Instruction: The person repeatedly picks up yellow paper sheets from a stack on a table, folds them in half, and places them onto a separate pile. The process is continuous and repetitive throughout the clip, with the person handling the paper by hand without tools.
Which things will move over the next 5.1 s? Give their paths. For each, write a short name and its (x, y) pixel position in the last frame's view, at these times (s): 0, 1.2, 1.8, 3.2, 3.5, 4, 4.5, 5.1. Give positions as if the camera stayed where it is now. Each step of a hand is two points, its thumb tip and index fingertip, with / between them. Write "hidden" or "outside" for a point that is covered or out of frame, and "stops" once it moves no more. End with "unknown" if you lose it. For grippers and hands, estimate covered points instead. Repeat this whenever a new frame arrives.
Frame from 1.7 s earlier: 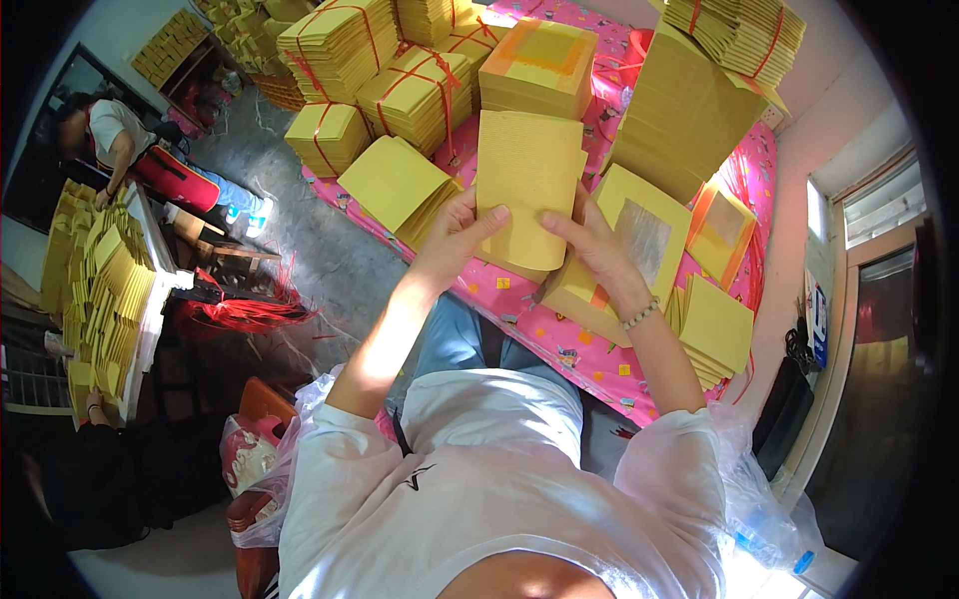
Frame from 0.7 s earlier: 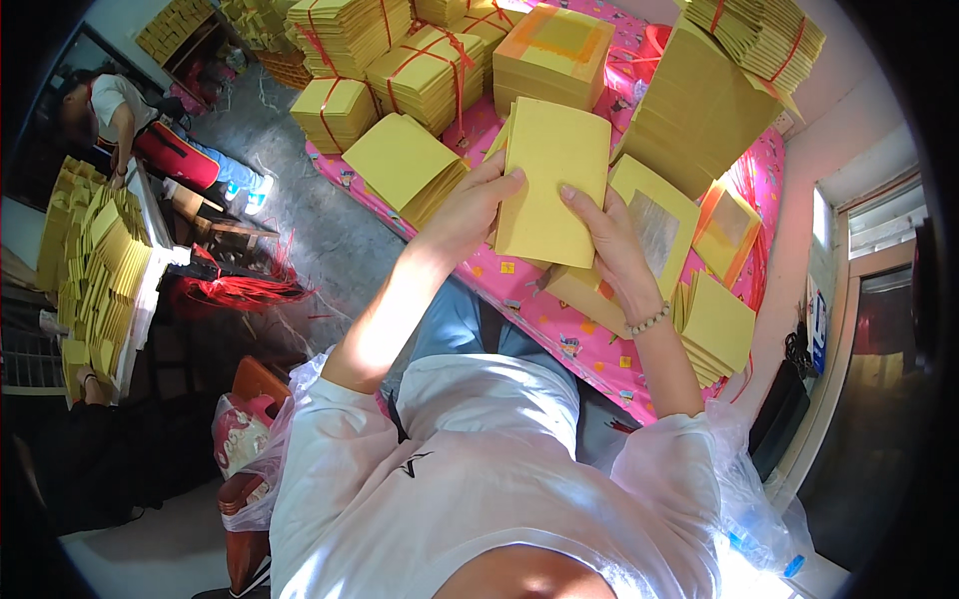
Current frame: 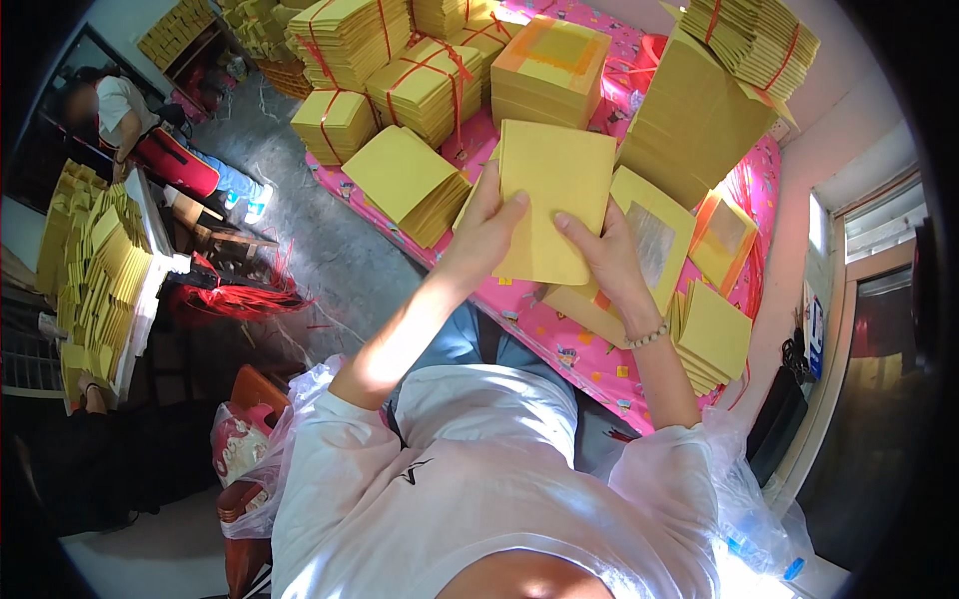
yellow paper sheet with gold foil: (550, 201) (541, 220) (527, 244) (399, 233) (378, 180) (405, 171) stops
left hand: (530, 192)/(532, 159) (503, 206)/(504, 183) (494, 220)/(501, 202) (369, 232)/(367, 211) (346, 184)/(353, 169) (382, 174)/(381, 167) (381, 172)/(379, 171) (377, 180)/(346, 171)
right hand: (559, 213)/(568, 183) (558, 213)/(556, 205) (577, 193)/(568, 197) (458, 262)/(463, 269) (479, 231)/(480, 221) (535, 261)/(547, 236) (533, 261)/(545, 243) (544, 230)/(550, 231)

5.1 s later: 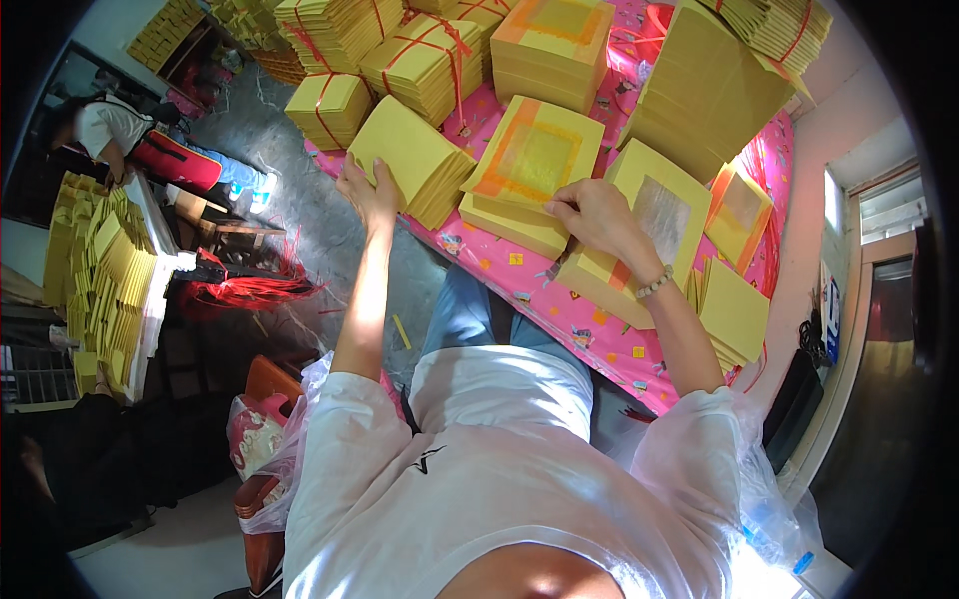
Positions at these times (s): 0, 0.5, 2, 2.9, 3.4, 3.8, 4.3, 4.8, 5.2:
yellow paper sheet with gold foil: (535, 156) (537, 156) (555, 169) (553, 190) (554, 186) (555, 191) (555, 203) (542, 221) (519, 228)
left hand: (380, 162)/(348, 155) (486, 217)/(467, 179) (514, 190)/(500, 156) (530, 173)/(534, 150) (529, 166)/(532, 140) (526, 182)/(526, 155) (517, 189)/(515, 171) (506, 197)/(509, 189) (487, 203)/(493, 185)
right hand: (555, 207)/(561, 208) (553, 206)/(561, 215) (556, 199)/(556, 163) (557, 195)/(564, 167) (555, 193)/(568, 162) (553, 209)/(569, 166) (560, 208)/(560, 184) (587, 178)/(579, 183) (559, 207)/(553, 216)

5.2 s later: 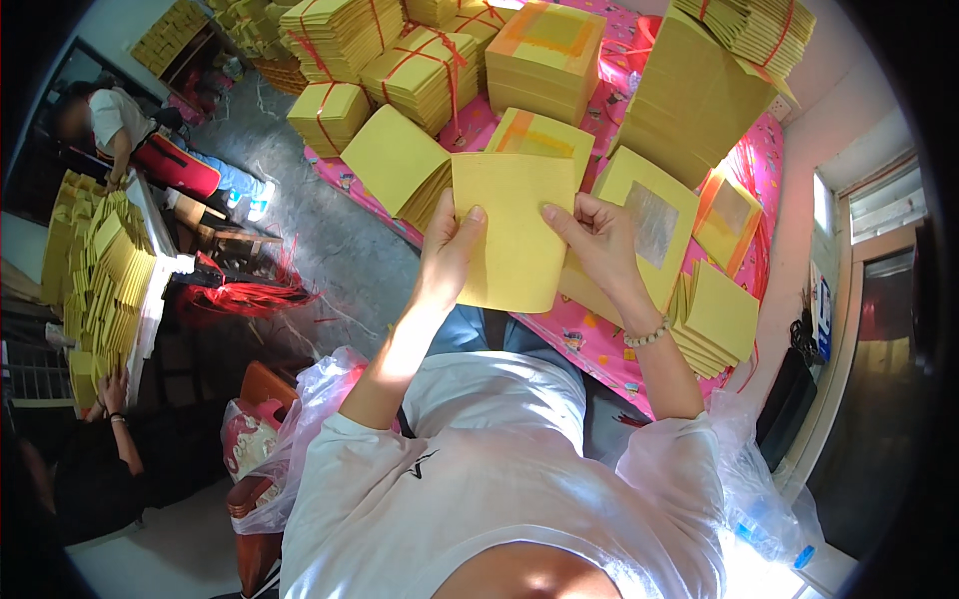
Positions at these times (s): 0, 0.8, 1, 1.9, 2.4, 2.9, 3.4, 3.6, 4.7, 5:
yellow paper sheet with gold foil: (511, 229) (390, 236) (371, 232) (395, 151) stops
yellow paper sheet with gold foil: (541, 141) (541, 141) (541, 141) (541, 141) (541, 141) (541, 141) (519, 159) (519, 161) (541, 159) (546, 166)
left hand: (481, 208)/(486, 190) (380, 243)/(380, 221) (364, 250)/(363, 228) (388, 166)/(381, 164) (414, 154)/(416, 123) (423, 153)/(423, 128) (410, 148)/(403, 123) (404, 146)/(397, 123) (503, 183)/(516, 164) (519, 192)/(526, 164)
right hand: (549, 211)/(544, 220) (459, 259)/(472, 268) (445, 264)/(456, 267) (448, 155)/(456, 157) (460, 169)/(478, 167) (524, 247)/(526, 211) (527, 224)/(534, 223) (527, 221)/(535, 220) (565, 182)/(590, 156) (575, 178)/(596, 152)

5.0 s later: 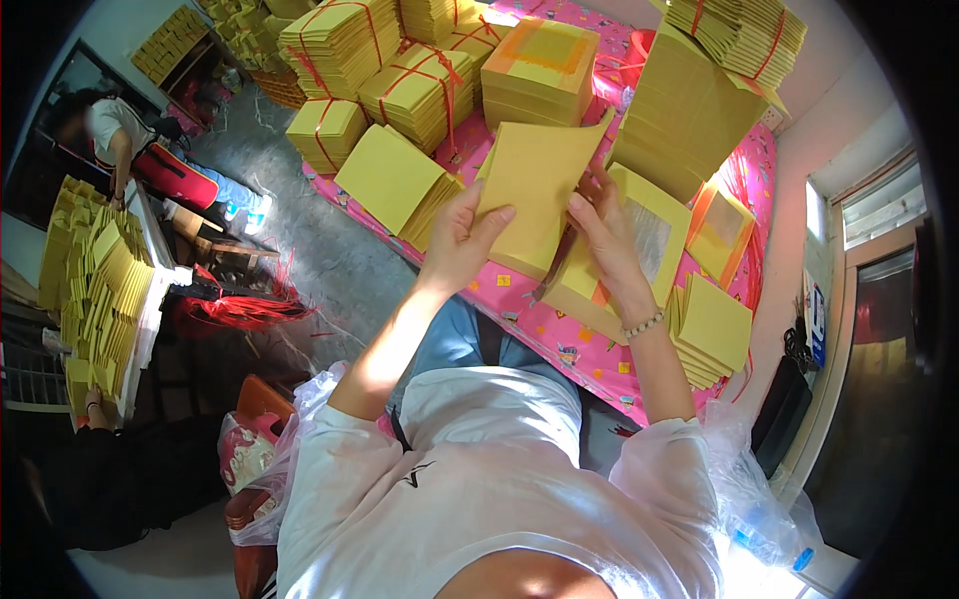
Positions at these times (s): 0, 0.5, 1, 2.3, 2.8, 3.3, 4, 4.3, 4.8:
yellow paper sheet with gold foil: (535, 192) (548, 206) (542, 225) (531, 218) (530, 212) (531, 213) (509, 252) (480, 269) (445, 262)
left hand: (513, 210)/(519, 183) (513, 231)/(493, 198) (517, 236)/(508, 192) (510, 205)/(514, 177) (516, 195)/(526, 177) (517, 196)/(525, 180) (484, 241)/(484, 211) (458, 259)/(459, 214) (422, 249)/(420, 212)
right hand: (568, 196)/(588, 168) (543, 233)/(545, 207) (542, 236)/(550, 207) (543, 204)/(542, 200) (545, 189)/(537, 192) (547, 190)/(537, 193) (547, 204)/(539, 206) (535, 205)/(530, 223) (484, 254)/(480, 257)

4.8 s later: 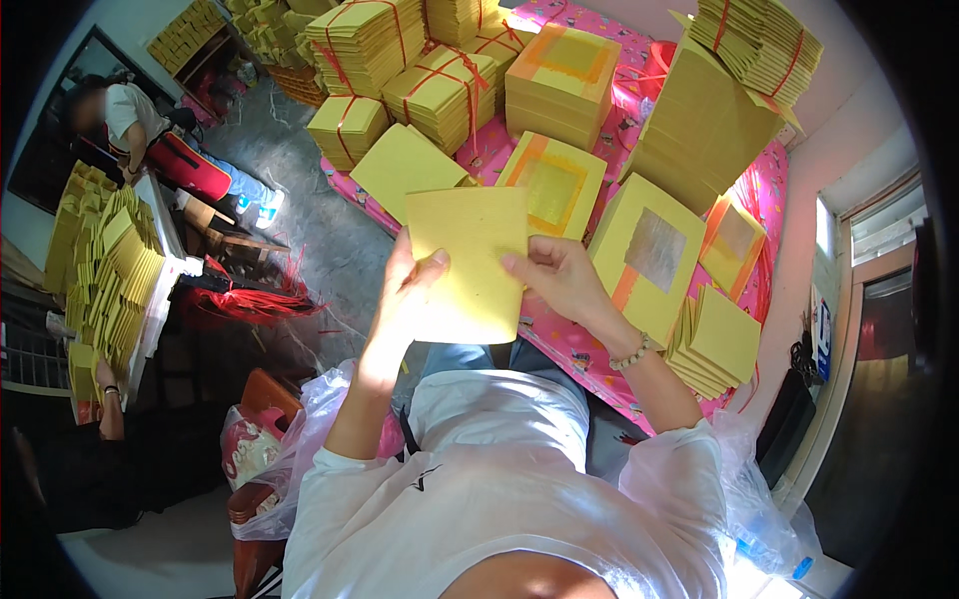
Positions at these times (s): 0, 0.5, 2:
yellow paper sheet with gold foil: (468, 264) (411, 253) (429, 187)
left hand: (445, 250)/(443, 213) (386, 255)/(379, 229) (446, 176)/(436, 151)
right hand: (506, 257)/(500, 260) (458, 268)/(463, 274) (497, 170)/(504, 165)

